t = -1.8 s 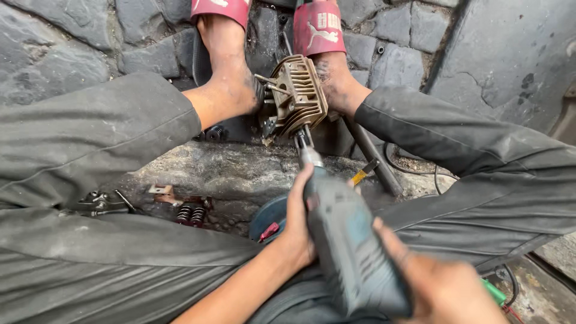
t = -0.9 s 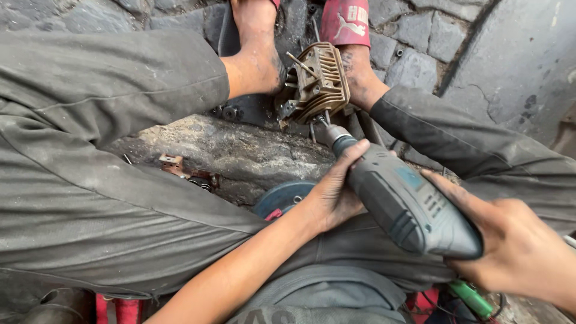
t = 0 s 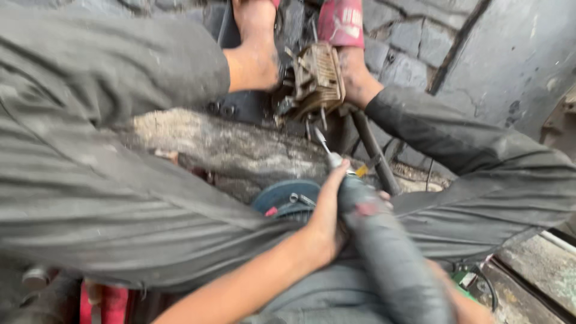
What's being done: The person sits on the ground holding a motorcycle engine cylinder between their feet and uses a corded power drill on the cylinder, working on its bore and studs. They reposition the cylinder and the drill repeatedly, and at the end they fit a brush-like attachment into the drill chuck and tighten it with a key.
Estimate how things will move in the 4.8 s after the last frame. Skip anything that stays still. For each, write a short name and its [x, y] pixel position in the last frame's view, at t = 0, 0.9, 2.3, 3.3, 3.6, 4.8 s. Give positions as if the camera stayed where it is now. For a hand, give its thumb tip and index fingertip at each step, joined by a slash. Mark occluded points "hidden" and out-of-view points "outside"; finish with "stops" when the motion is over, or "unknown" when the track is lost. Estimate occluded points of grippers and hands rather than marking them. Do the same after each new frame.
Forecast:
grey-blue corded power drill: [383, 243] [288, 172] [339, 211] [371, 237] [369, 236] [394, 159]
finned metal engine cylinder head: [315, 81] [315, 81] [315, 81] [294, 65] [290, 66] [297, 62]
left hand: [341, 162]/[370, 183] [277, 123]/[312, 141] [331, 145]/[343, 169] [315, 79]/[299, 82] [308, 94]/[293, 90] [358, 142]/[372, 135]
right hand: [396, 283]/[415, 239] [339, 243]/[347, 204] [357, 275]/[380, 222] [367, 296]/[398, 269] [367, 296]/[396, 267] [405, 238]/[406, 213]

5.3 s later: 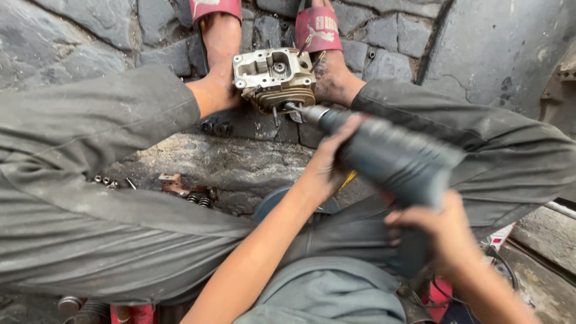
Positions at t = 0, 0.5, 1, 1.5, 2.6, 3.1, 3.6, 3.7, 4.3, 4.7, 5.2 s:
grey-blue corded power drill: [389, 155] [364, 174] [423, 110] [337, 160] [278, 126] [289, 159] [305, 189] [298, 182] [188, 129] [248, 183] [341, 207]
left hand: [353, 129]/[365, 121] [335, 133]/[351, 132] [367, 118]/[375, 112] [299, 110]/[329, 117] [299, 100]/[318, 91] [274, 100]/[298, 115] [287, 127]/[313, 144] [280, 119]/[307, 137] [242, 116]/[272, 127] [253, 124]/[281, 131] [303, 136]/[339, 155]
right hand: [401, 214]/[398, 204] [377, 239]/[381, 222] [460, 161]/[436, 151] [362, 222]/[372, 163] [305, 185]/[285, 66] [305, 224]/[304, 144] [313, 264]/[334, 194] [299, 261]/[320, 183] [139, 226]/[122, 146] [265, 280]/[224, 241] [361, 294]/[375, 213]

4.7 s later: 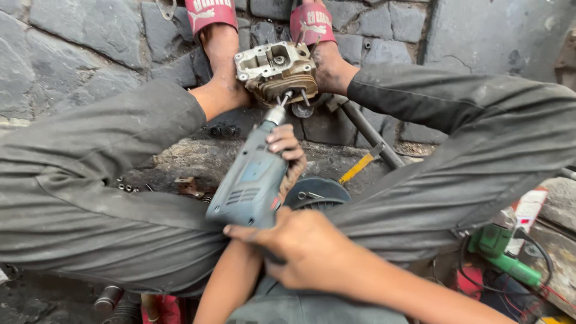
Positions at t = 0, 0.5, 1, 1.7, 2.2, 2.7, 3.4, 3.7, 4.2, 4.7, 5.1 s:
grey-blue corded power drill: [252, 177] [344, 194] [342, 195] [337, 204] [349, 175] [371, 228] [365, 231] [383, 238] [389, 233] [399, 209] [349, 127]
finned metal engine cylinder head: [277, 71] [277, 71] [277, 71] [277, 71] [277, 71] [277, 71] [254, 102] [258, 101] [261, 92] [268, 76] [272, 77]
left hand: [255, 123]/[281, 127] [303, 130]/[339, 144] [296, 132]/[334, 148] [300, 145]/[337, 158] [306, 126]/[346, 143] [288, 106]/[269, 119] [228, 99]/[213, 92] [229, 99]/[217, 105] [241, 83]/[232, 66] [244, 57]/[242, 39] [255, 58]/[248, 51]
right hand: [274, 266]/[232, 230] [369, 276]/[375, 194] [360, 248]/[384, 193] [367, 237]/[387, 194] [368, 232]/[386, 179] [387, 256]/[414, 235] [401, 259]/[406, 243] [398, 235]/[401, 222] [352, 143]/[351, 140] [406, 245]/[407, 224] [364, 186]/[374, 161]

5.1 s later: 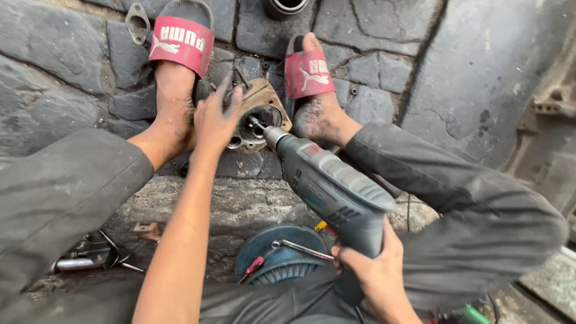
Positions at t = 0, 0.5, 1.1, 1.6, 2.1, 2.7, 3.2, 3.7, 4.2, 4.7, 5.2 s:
grey-blue corded power drill: [331, 184] [260, 91] [296, 208] [276, 204] [349, 78] [358, 55] [299, 198] [270, 203] [285, 201] [256, 204] [288, 203]
left hand: [238, 92]/[230, 81] [220, 85]/[223, 67] [283, 153]/[289, 153] [263, 150]/[281, 152] [300, 144]/[343, 139] [271, 139]/[313, 134] [268, 168]/[305, 165] [243, 148]/[275, 155] [253, 147]/[287, 159] [239, 157]/[273, 148] [252, 144]/[288, 147]
right hand: [342, 252]/[353, 223] [329, 132]/[271, 45] [326, 246]/[298, 205] [312, 224]/[265, 205] [386, 132]/[378, 93] [396, 100]/[391, 86] [343, 239]/[312, 192] [305, 263]/[295, 202] [312, 266]/[316, 197] [289, 258]/[267, 207] [331, 251]/[314, 198]

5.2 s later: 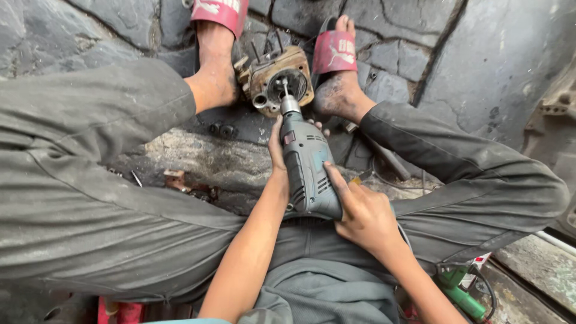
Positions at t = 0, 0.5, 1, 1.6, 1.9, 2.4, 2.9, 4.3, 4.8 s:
grey-blue corded power drill: [308, 167] [310, 161] [306, 161] [300, 166] [297, 164] [331, 137] [333, 160] [343, 139] [367, 80]
left hand: [278, 112]/[311, 118] [278, 112]/[314, 123] [271, 115]/[308, 127] [267, 113]/[299, 123] [266, 107]/[298, 122] [299, 100]/[319, 103] [325, 125]/[318, 127] [311, 117]/[315, 119] [326, 111]/[331, 102]
right hand: [345, 213]/[335, 157] [343, 217]/[341, 157] [336, 220]/[339, 161] [331, 224]/[336, 160] [327, 226]/[335, 155] [349, 186]/[364, 150] [332, 190]/[331, 192] [354, 164]/[345, 163] [401, 102]/[398, 104]

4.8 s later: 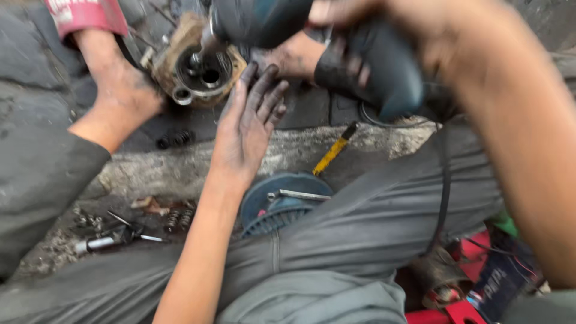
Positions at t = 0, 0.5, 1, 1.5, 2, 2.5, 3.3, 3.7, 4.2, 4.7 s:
grey-blue corded power drill: [275, 18] [297, 98] [276, 165] [220, 109] [290, 146] [395, 203] [397, 218] [377, 202] [372, 196] [377, 201]
finned metal engine cylinder head: [198, 65] [198, 65] [198, 65] [198, 65] [198, 65] [206, 67] [163, 59] [212, 59] [205, 52] [231, 40]
left hand: [237, 85]/[257, 62] [236, 87]/[262, 81] [221, 92]/[262, 95] [183, 89]/[169, 82] [242, 90]/[246, 99] [217, 58]/[219, 47] [112, 75]/[107, 55] [211, 105]/[185, 90] [215, 90]/[176, 77] [230, 68]/[208, 84]
right hand: [332, 30]/[335, 31] [310, 140]/[323, 122] [351, 208]/[307, 204] [279, 104]/[266, 93] [371, 168]/[349, 144] [386, 267]/[403, 238] [384, 268]/[395, 242] [379, 267]/[407, 232] [372, 262]/[397, 229] [373, 274]/[402, 244]

